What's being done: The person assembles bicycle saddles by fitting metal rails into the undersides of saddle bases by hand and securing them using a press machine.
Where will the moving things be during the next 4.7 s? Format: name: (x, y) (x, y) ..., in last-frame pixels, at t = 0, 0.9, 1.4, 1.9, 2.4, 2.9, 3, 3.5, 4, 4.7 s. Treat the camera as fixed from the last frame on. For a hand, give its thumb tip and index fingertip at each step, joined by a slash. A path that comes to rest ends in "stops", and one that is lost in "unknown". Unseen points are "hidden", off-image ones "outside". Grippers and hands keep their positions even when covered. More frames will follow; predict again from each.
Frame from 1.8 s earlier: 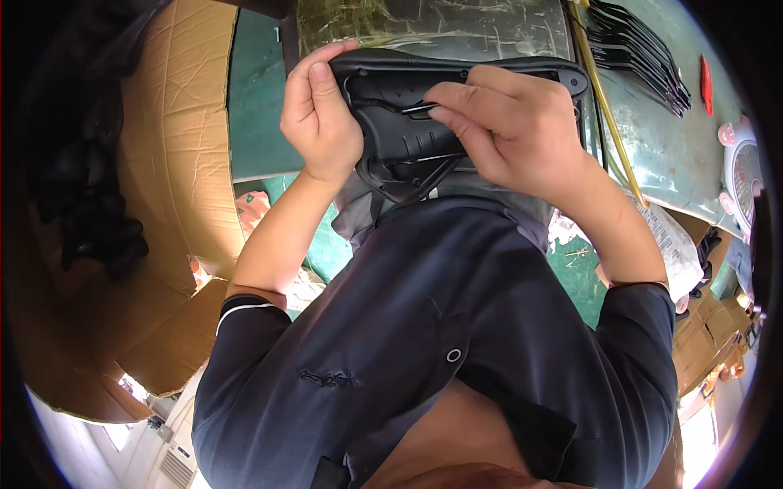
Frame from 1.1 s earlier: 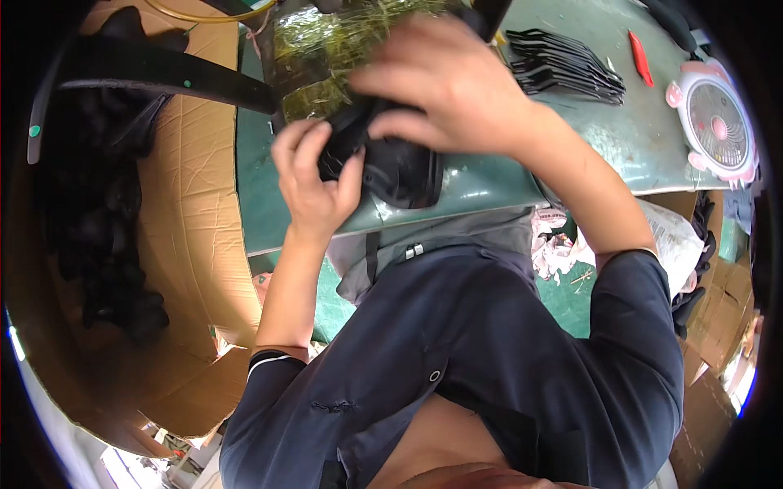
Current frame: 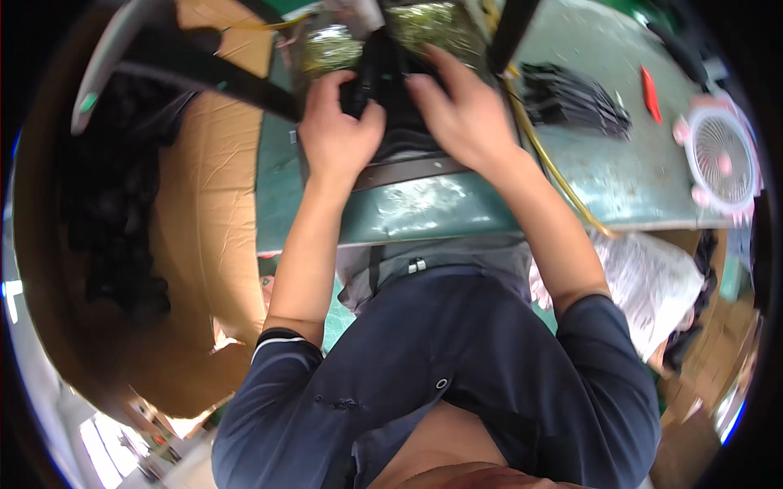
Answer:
large cardboard box: (153, 238) (185, 281) (203, 308) (201, 336) (214, 329) (183, 309) (183, 309) (166, 298) (158, 304) (131, 244)
left hand: (372, 102)/(350, 77) (111, 301)/(110, 307) (115, 308)/(125, 303) (108, 303)/(103, 311) (102, 299)/(104, 290) (94, 265)/(96, 249) (96, 258)/(98, 240) (103, 203)/(107, 188) (95, 285)/(91, 285) (112, 216)/(112, 195)
right hand: (412, 83)/(435, 51) (589, 56)/(596, 45) (456, 119)/(446, 102) (472, 123)/(463, 102) (473, 119)/(465, 96) (474, 117)/(464, 95) (486, 119)/(474, 97) (489, 119)/(458, 105) (392, 128)/(380, 110) (350, 167)/(331, 150)

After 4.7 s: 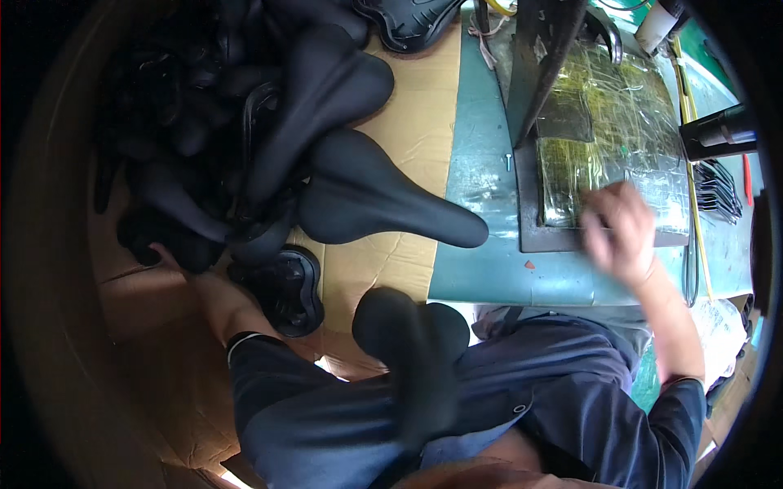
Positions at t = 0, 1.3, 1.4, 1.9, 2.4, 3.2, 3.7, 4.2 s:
large cardboard box: (196, 244) (253, 342) (287, 308) stops
black bicycle saddle: (411, 355) (493, 295) (505, 290) (575, 307) (642, 276) (652, 257) stops
black bicycle saddle: (281, 287) (281, 287) (281, 287) (307, 226) (347, 268) stops
left hand: (170, 207)/(172, 182) (239, 220)/(231, 223) (274, 303)/(260, 302) (302, 243)/(291, 244) (478, 310)/(448, 301) unknown
right hand: (582, 223)/(578, 203) (509, 267)/(500, 258) (519, 265)/(506, 255) (588, 273)/(575, 255) (653, 253)/(645, 229) (695, 296)/(696, 271) unknown

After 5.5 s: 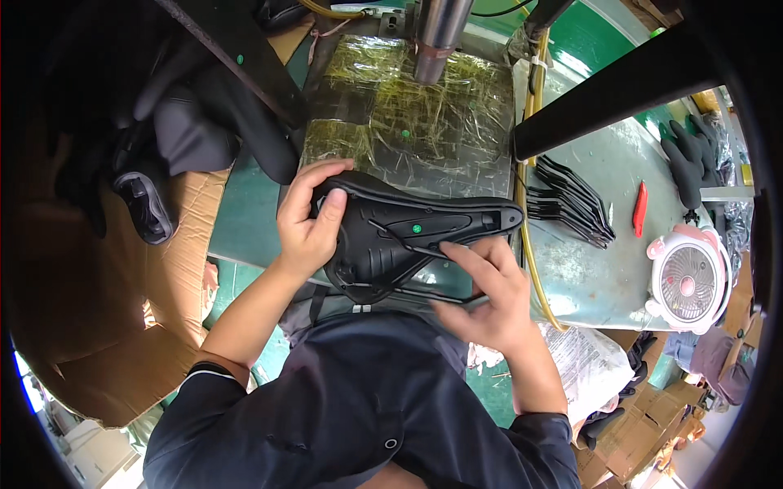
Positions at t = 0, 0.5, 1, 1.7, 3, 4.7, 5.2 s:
black bicycle saddle: (398, 235) (398, 239) (395, 245) (382, 243) (409, 145) hidden hidden
black metal saddle rail: (434, 269) (422, 269) (412, 263) (398, 235) (421, 103) hidden hidden
left hand: (343, 191)/(341, 168) (317, 180)/(338, 167) (322, 175)/(343, 164) (337, 177)/(349, 167) (401, 131)/(383, 111) unknown
right hand: (443, 296)/(444, 248) (411, 291)/(420, 243) (414, 276)/(426, 238) (397, 215)/(404, 208) (420, 127)/(467, 96) unknown

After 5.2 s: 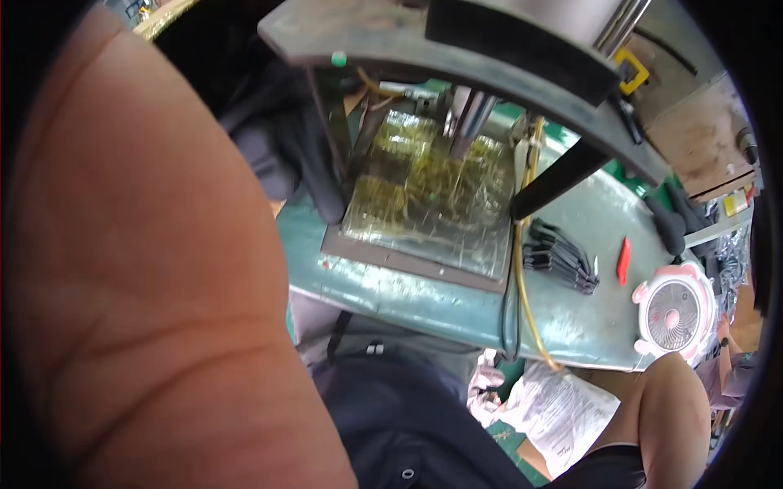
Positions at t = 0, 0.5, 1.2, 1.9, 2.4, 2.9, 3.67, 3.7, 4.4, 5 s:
black bicycle saddle: (204, 212) (204, 212) (199, 250) (408, 287) (402, 291) (405, 291) (402, 292) (406, 287) (431, 199) (439, 213)
black metal saddle rail: hidden hidden hidden (452, 300) (413, 301) (407, 300) (405, 295) (410, 290) (438, 181) (444, 194)

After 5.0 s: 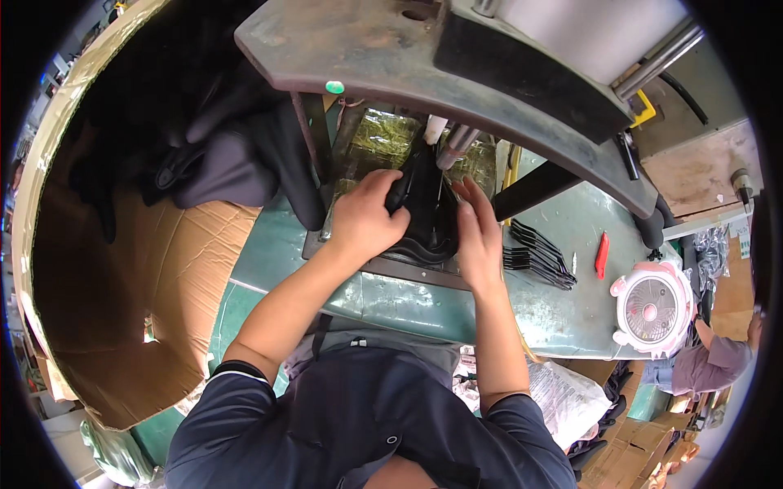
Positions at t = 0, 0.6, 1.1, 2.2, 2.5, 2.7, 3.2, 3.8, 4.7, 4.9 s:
black bicycle saddle: (422, 208) (602, 225) hidden hidden hidden hidden hidden hidden hidden hidden
black bicycle saddle: hidden hidden (191, 242) (405, 271) (403, 270) (403, 271) (397, 270) (420, 259) (424, 190) (421, 198)
black metal saddle rail: hidden hidden hidden (429, 291) (414, 290) (414, 291) (402, 281) (433, 244) (430, 169) (425, 180)
left hand: (400, 208)/(393, 173) (272, 146)/(222, 121) (168, 241)/(143, 232) (362, 230)/(367, 212) (353, 225)/(365, 213) (351, 225)/(364, 215) (359, 225)/(370, 217) (398, 251)/(395, 240) (412, 198)/(400, 180) (407, 197)/(393, 170)
right hand: (457, 212)/(473, 181) (581, 223)/(578, 221) (565, 280)/(564, 250) (437, 291)/(439, 275) (429, 285)/(427, 273) (426, 287)/(426, 276) (411, 278)/(409, 267) (444, 232)/(456, 205) (426, 200)/(458, 175) (428, 204)/(472, 179)

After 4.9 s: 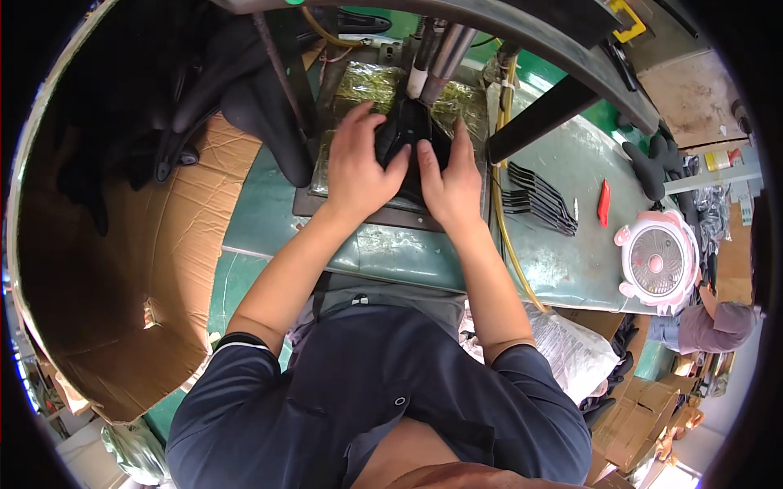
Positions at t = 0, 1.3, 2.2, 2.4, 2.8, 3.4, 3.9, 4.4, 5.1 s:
black bicycle saddle: (267, 122) (234, 156) (344, 208) (383, 207) (384, 210) (384, 216) (385, 219) (385, 227) (408, 136)
black metal saddle rail: hidden hidden (595, 215) (476, 212) (406, 226) (395, 237) (386, 231) (387, 225) (408, 112)
left hand: (395, 141)/(377, 114) (218, 189)/(255, 169) (355, 185)/(345, 153) (384, 182)/(368, 164) (324, 163)/(339, 160) (334, 166)/(342, 163) (336, 166)/(347, 165) (371, 191)/(368, 166) (392, 131)/(376, 137)
right hand: (417, 147)/(462, 121) (561, 228)/(557, 190) (578, 237)/(596, 212) (486, 243)/(502, 197) (423, 223)/(418, 209) (409, 234)/(401, 217) (398, 219)/(387, 209) (397, 211)/(389, 199) (414, 142)/(429, 116)

